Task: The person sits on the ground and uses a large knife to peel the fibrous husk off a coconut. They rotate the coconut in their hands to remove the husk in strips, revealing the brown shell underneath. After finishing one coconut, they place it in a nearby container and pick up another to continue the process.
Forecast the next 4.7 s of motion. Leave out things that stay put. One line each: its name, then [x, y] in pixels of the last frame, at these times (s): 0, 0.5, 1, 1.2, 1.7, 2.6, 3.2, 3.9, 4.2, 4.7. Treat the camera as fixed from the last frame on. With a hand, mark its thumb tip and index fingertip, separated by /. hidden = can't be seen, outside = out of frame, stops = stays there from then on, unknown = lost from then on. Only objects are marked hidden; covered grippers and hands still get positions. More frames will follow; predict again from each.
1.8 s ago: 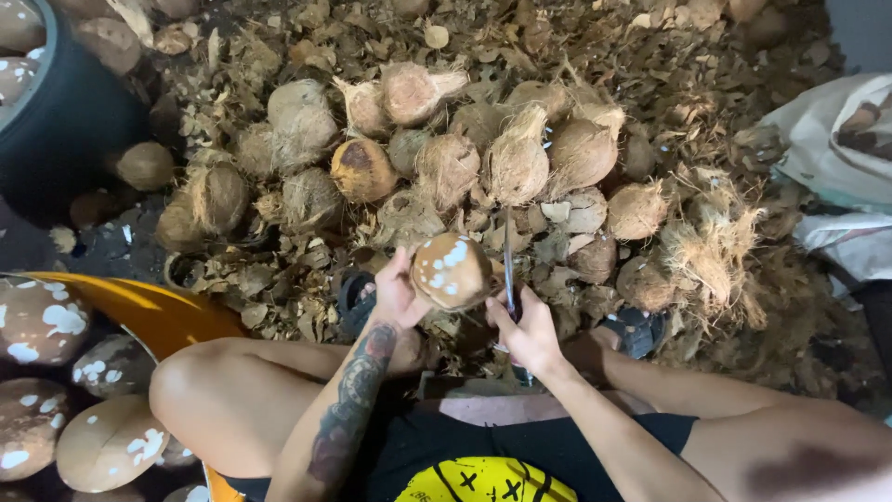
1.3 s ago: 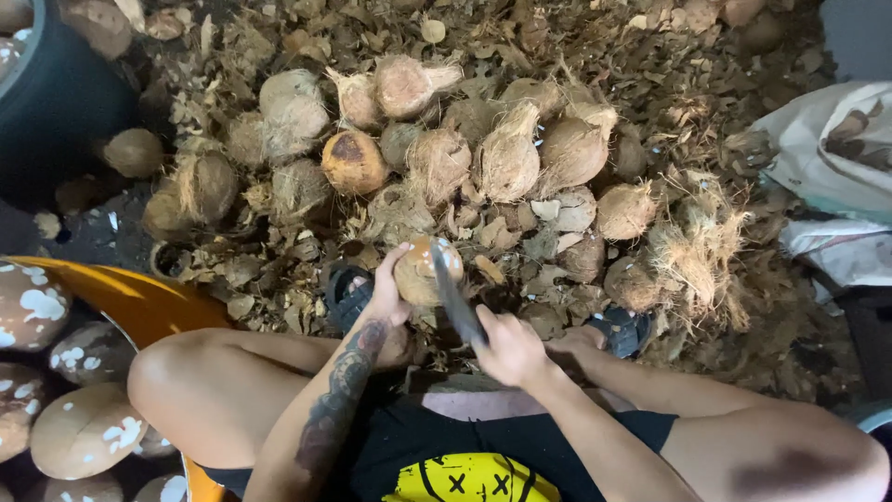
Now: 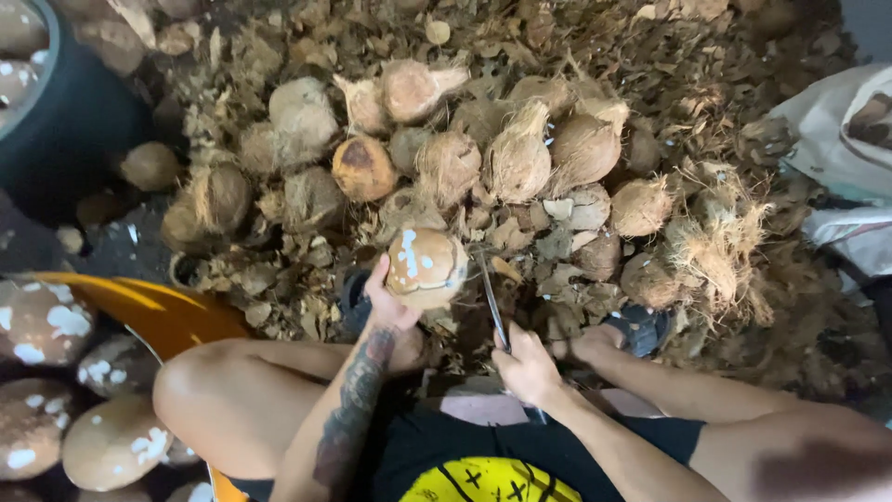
brown coconut with white patches: [425, 266] [428, 267] [427, 274] [423, 269] [433, 280] [432, 274] [427, 278] [420, 277] [416, 274] [435, 284]
large curved knife: [498, 321] [506, 330] [509, 337] [499, 312] [493, 312] [537, 324] [578, 389] [503, 340] [545, 323] [501, 319]
left hand: [387, 255]/[427, 242] [388, 257]/[433, 243] [394, 244]/[430, 248] [392, 244]/[421, 248] [405, 257]/[429, 256] [407, 252]/[435, 250] [398, 251]/[430, 253] [390, 251]/[426, 251] [381, 248]/[413, 249] [412, 252]/[439, 263]
right hand: [503, 356]/[501, 352] [505, 343]/[507, 356] [497, 340]/[495, 358] [500, 361]/[498, 347] [501, 361]/[498, 355] [491, 380]/[501, 386] [512, 371]/[509, 355] [497, 355]/[494, 362] [516, 361]/[513, 370] [503, 370]/[501, 369]

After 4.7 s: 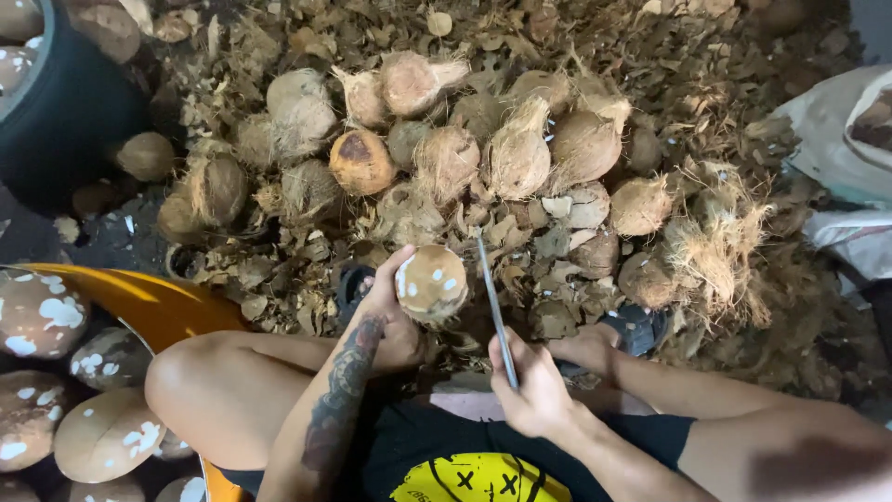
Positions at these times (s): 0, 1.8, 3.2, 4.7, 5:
large curved knife: [498, 318] [496, 340] [544, 378] [499, 315] [474, 326]
left hand: [409, 250]/[437, 260] [400, 255]/[424, 248] [399, 252]/[425, 257] [378, 250]/[412, 252] [395, 253]/[417, 256]
right hand: [499, 369]/[497, 368] [488, 345]/[488, 358] [494, 365]/[490, 370] [493, 369]/[491, 369] [471, 353]/[476, 355]

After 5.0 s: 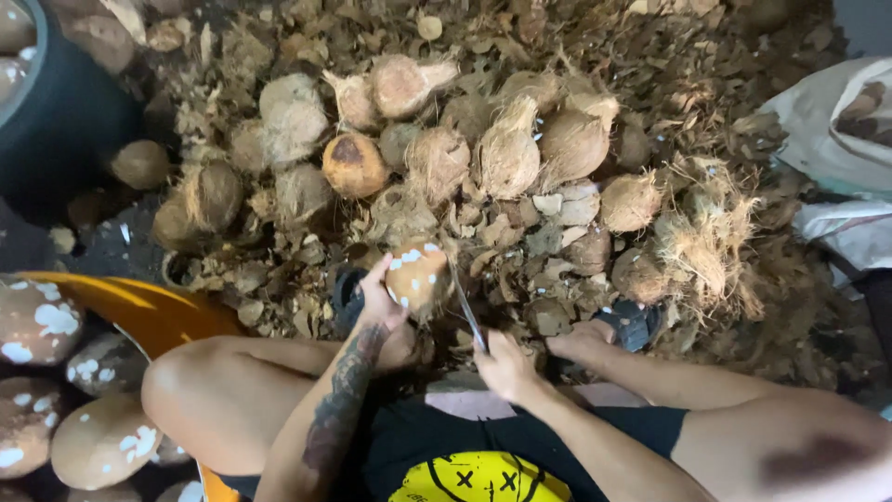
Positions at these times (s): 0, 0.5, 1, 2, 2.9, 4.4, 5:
large curved knife: [471, 318] [486, 315] [468, 303] [488, 305] [457, 319] [478, 324] [481, 318]
left hand: [390, 248]/[412, 250] [386, 245]/[418, 241] [389, 241]/[408, 244] [386, 250]/[405, 250] [420, 263]/[421, 247] [419, 279]/[432, 250] [403, 268]/[430, 256]
right hand: [469, 345]/[474, 346] [466, 375]/[472, 358] [470, 343]/[472, 322] [474, 356]/[479, 342] [484, 362]/[476, 343] [485, 359]/[484, 347] [487, 373]/[489, 387]

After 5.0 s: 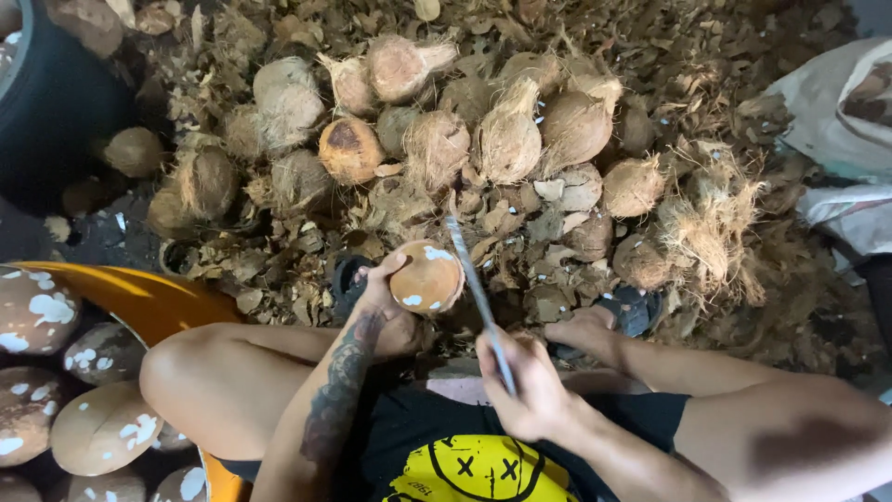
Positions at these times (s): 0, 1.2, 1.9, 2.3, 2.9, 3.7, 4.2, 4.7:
brown coconut with white patches: [425, 276] [418, 266] [417, 267] [419, 280] [415, 271] [412, 254] [417, 261] [413, 261]
large curved knife: [484, 310] [551, 342] [466, 308] [504, 307] [471, 317] [457, 301] [499, 364] [523, 333]
left hand: [404, 259]/[431, 248] [397, 239]/[418, 242] [392, 244]/[414, 241] [399, 254]/[418, 256] [386, 246]/[414, 238] [378, 231]/[408, 230] [393, 235]/[413, 239] [383, 237]/[411, 238]
right hand: [489, 365]/[491, 379] [482, 349]/[475, 346] [483, 337]/[499, 361] [491, 355]/[491, 362] [464, 358]/[465, 352] [468, 350]/[468, 333] [472, 364]/[468, 366] [502, 344]/[495, 363]

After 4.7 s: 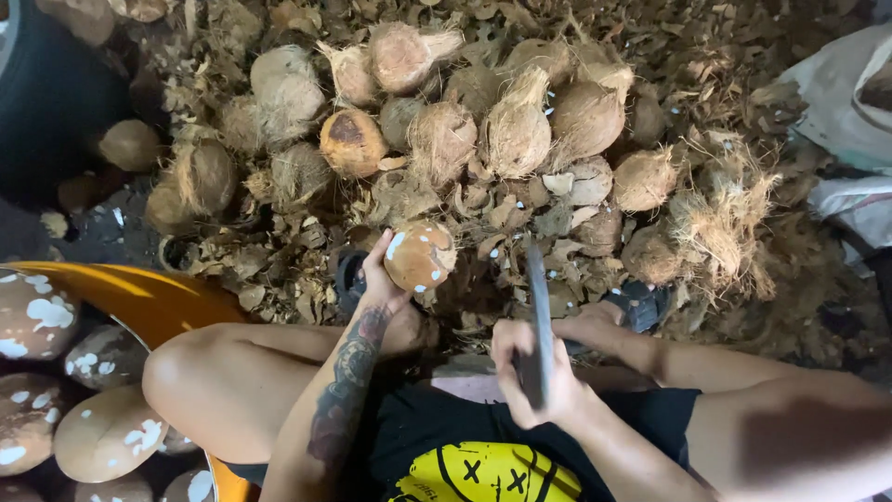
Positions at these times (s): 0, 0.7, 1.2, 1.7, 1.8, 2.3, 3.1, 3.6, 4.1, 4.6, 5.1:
brown coconut with white patches: [420, 257] [419, 268] [422, 261] [418, 252] [420, 252] [423, 257] [424, 252] [424, 260] [421, 264] [430, 281] [425, 266]
large curved knife: [537, 335] [497, 320] [580, 407] [586, 396] [471, 301] [523, 343] [469, 296] [530, 385] [570, 420] [502, 301] [472, 302]
left hand: [388, 232]/[417, 233] [386, 244]/[413, 240] [395, 245]/[417, 238] [384, 236]/[415, 230] [385, 237]/[414, 230] [396, 236]/[419, 240] [399, 235]/[425, 232] [401, 238]/[425, 239] [399, 239]/[420, 242] [400, 255]/[438, 250] [390, 251]/[432, 234]
right hand: [515, 346]/[508, 365] [489, 350]/[484, 352] [502, 369]/[503, 360] [498, 369]/[512, 382] [489, 339]/[495, 361] [482, 354]/[481, 336] [492, 320]/[503, 365] [496, 358]/[500, 360] [501, 361]/[498, 343] [504, 354]/[506, 355] [491, 352]/[490, 348]

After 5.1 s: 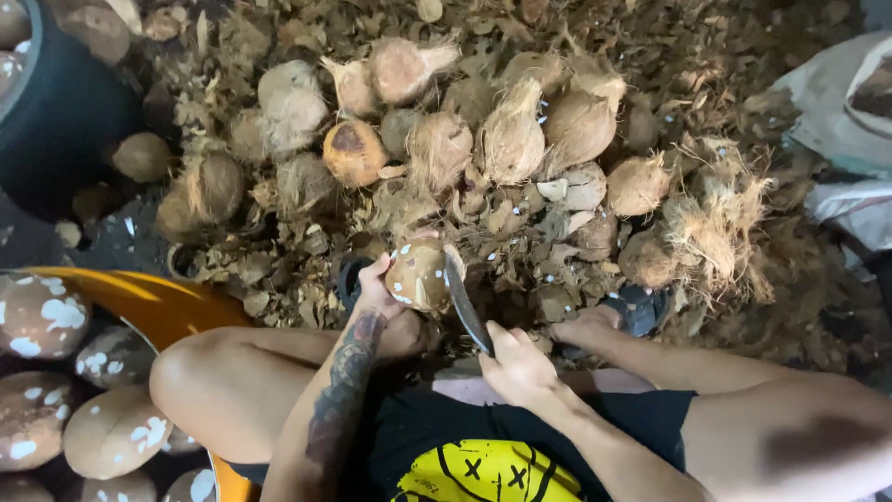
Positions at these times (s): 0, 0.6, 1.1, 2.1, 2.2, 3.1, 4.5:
brown coconut with white patches: [422, 275] [406, 262] [418, 271] [426, 273] [425, 274] [420, 264] [445, 282]
large curved knife: [468, 310] [461, 307] [451, 302] [487, 301] [499, 305] [495, 307] [483, 290]
left hand: [388, 260]/[429, 243] [373, 251]/[399, 241] [404, 259]/[416, 240] [407, 248]/[427, 251] [400, 248]/[425, 250] [378, 242]/[426, 236] [432, 252]/[447, 260]
right hand: [487, 358]/[487, 354] [469, 348]/[472, 350] [484, 356]/[476, 338] [479, 341]/[484, 334] [499, 330]/[501, 324] [487, 329]/[486, 331] [480, 317]/[489, 332]

